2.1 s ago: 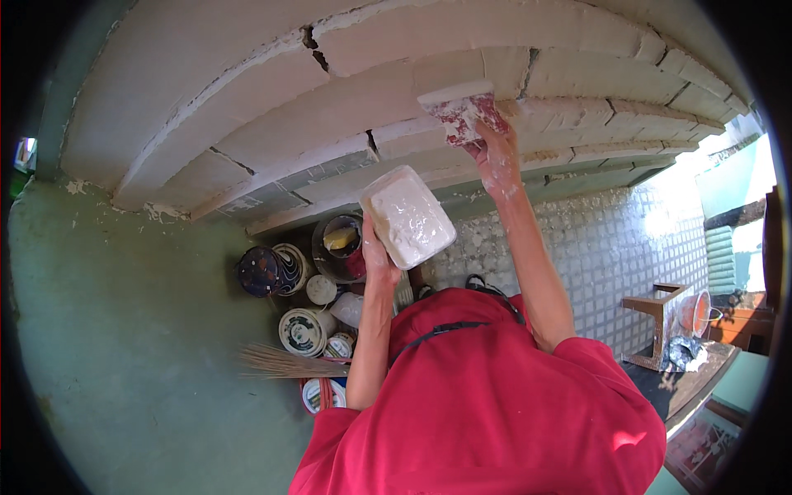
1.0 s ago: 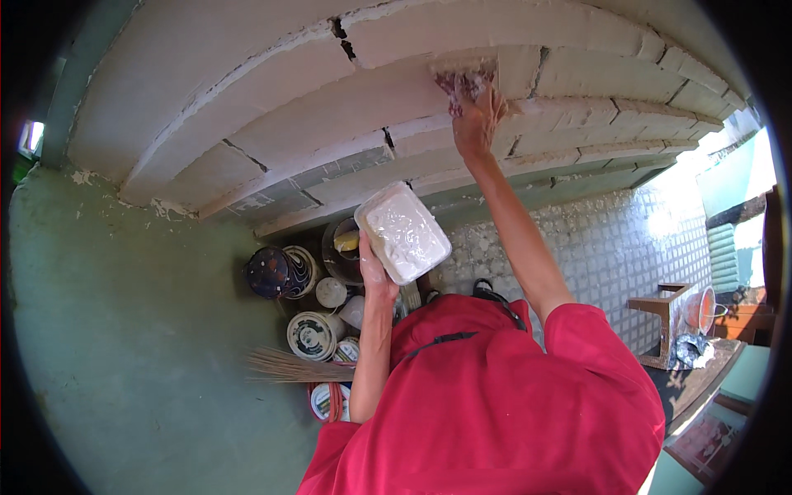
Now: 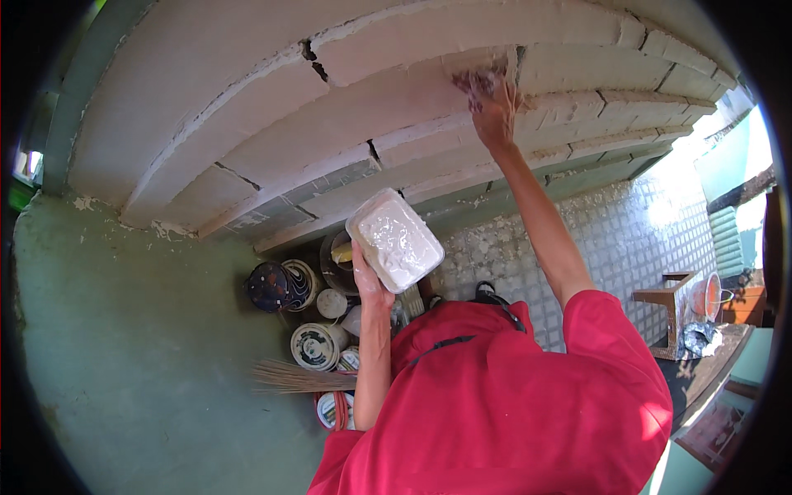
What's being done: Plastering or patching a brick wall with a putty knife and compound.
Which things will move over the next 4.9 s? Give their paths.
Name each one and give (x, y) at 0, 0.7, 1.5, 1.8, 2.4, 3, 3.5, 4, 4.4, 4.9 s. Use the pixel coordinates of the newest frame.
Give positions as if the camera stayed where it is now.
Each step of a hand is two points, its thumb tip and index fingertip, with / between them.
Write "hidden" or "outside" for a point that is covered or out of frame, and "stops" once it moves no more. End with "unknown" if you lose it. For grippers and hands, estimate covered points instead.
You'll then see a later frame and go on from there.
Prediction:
red putty scraper: (478, 73) (498, 80) (487, 75) (496, 88) (398, 111) (433, 103) (490, 78) (389, 119) (394, 153) (382, 135)
rectangular plastic tub of white compound: (396, 240) (398, 238) (405, 231) (399, 232) (376, 246) (373, 249) (371, 252) (359, 261) (350, 271) (347, 267)
right hand: (476, 103)/(472, 83) (500, 102)/(497, 80) (484, 107)/(478, 82) (501, 113)/(502, 87) (398, 138)/(395, 109) (431, 134)/(430, 102) (484, 99)/(488, 66) (396, 135)/(395, 117) (402, 146)/(393, 148) (378, 113)/(378, 111)

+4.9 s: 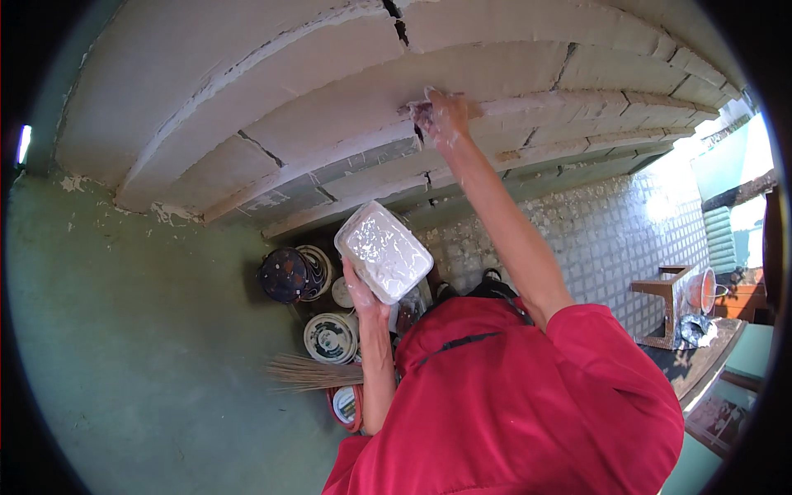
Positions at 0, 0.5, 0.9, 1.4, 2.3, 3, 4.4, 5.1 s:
red putty scraper: (428, 113) (443, 125) (430, 70) (434, 84) (427, 73) (425, 82) (437, 80) (447, 83)
rectangular plastic tub of white compound: (384, 252) (386, 253) (384, 253) (386, 254) (379, 253) (382, 254) (399, 262) (367, 268)
left hand: (343, 257)/(362, 237) (345, 258)/(365, 238) (343, 257)/(364, 237) (345, 257)/(365, 237) (339, 257)/(360, 236) (341, 260)/(361, 239) (358, 271)/(374, 248) (326, 274)/(344, 254)
right hand: (427, 89)/(426, 88) (440, 119)/(435, 113) (427, 72)/(419, 72) (434, 80)/(426, 83) (431, 97)/(421, 70) (426, 98)/(429, 84) (430, 110)/(430, 68) (450, 112)/(447, 73)

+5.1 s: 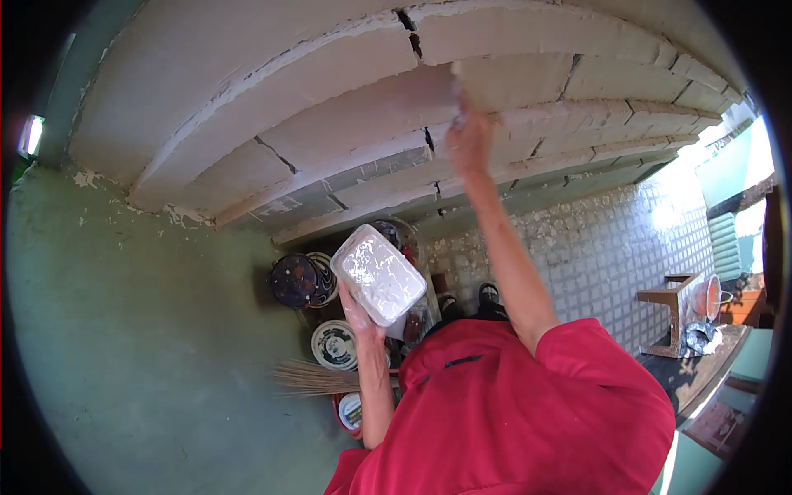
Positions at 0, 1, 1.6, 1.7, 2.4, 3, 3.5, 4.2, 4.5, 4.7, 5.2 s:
red putty scraper: (459, 94) (365, 139) (388, 100) (383, 98) (394, 96) (412, 129) (391, 127) (393, 104) (406, 104) (468, 106) (375, 129)
rectangular plastic tub of white compound: (379, 275) (365, 285) (370, 287) (368, 289) (366, 292) (365, 294) (364, 288) stops
left hand: (338, 280)/(356, 261) (327, 292)/(345, 271) stops
right hand: (461, 123)/(459, 85) (382, 173)/(370, 137) (397, 131)/(375, 103) (390, 128)/(368, 104) (400, 139)/(384, 116) (429, 147)/(423, 130) (417, 120)/(405, 115) (417, 111)/(400, 104) (429, 111)/(419, 104) (461, 129)/(464, 112) (372, 159)/(368, 131)

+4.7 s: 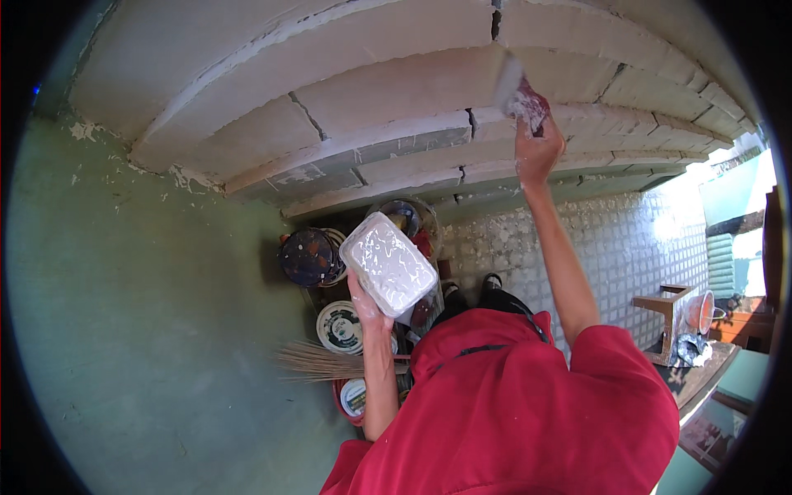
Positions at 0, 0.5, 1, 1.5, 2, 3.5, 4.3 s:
red putty scraper: (520, 94) (419, 103) (487, 82) (443, 105) (382, 101) (398, 124) (327, 122)
rectangular plastic tub of white compound: (389, 264) (389, 265) (390, 267) (391, 269) (385, 276) (376, 285) (381, 286)
right hand: (510, 116)/(515, 99) (411, 134)/(411, 104) (479, 109)/(485, 74) (439, 121)/(438, 79) (396, 129)/(374, 96) (414, 143)/(396, 121) (344, 142)/(329, 112)

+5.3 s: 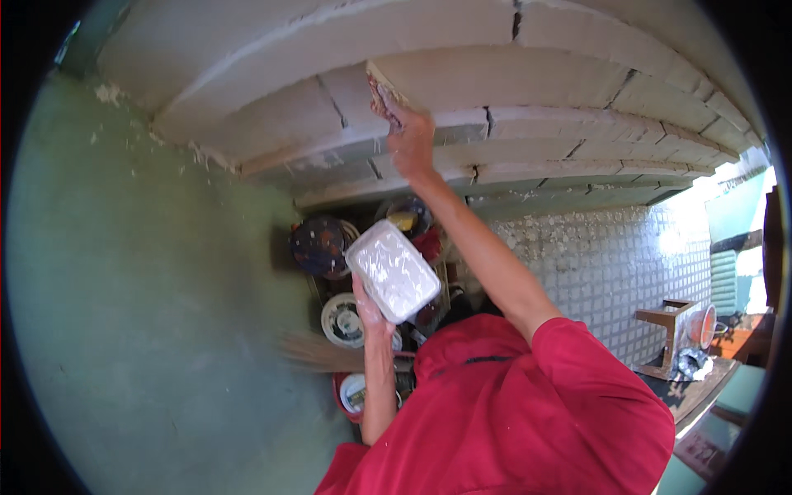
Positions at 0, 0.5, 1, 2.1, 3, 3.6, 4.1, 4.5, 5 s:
red putty scraper: (387, 97) (422, 220) (427, 233) (446, 212) (435, 133) (428, 98) (419, 128) (390, 90) (390, 107)
rectangular plastic tub of white compound: (392, 271) (411, 244) (424, 232) (435, 223) (403, 219) (399, 230) (396, 240) (392, 246) (389, 248)
left hand: (354, 269)/(375, 250) (369, 245)/(393, 229) (386, 233)/(407, 220) (394, 218)/(415, 206) (365, 220)/(386, 205) unknown
right hand: (399, 116)/(392, 89) (437, 217)/(431, 208) (441, 224)/(435, 203) (464, 204)/(449, 187) (448, 137)/(444, 131) (443, 86)/(438, 84) (429, 122)/(425, 111) (402, 86)/(401, 77) (397, 104)/(395, 96)

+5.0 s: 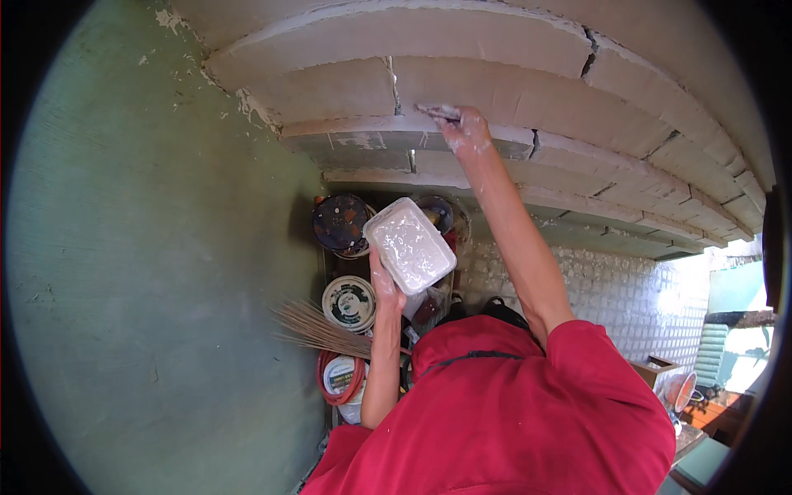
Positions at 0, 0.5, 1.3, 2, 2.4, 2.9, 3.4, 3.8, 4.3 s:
red putty scraper: (439, 113) (427, 137) (414, 116) (490, 143) (499, 109) (486, 141) (485, 134) (497, 114) (485, 82)
right hand: (447, 111)/(446, 102) (433, 131)/(436, 117) (426, 112)/(424, 106) (500, 148)/(494, 145) (515, 107)/(508, 106) (505, 149)/(485, 136) (499, 144)/(476, 124) (484, 131)/(490, 117) (460, 94)/(492, 77)

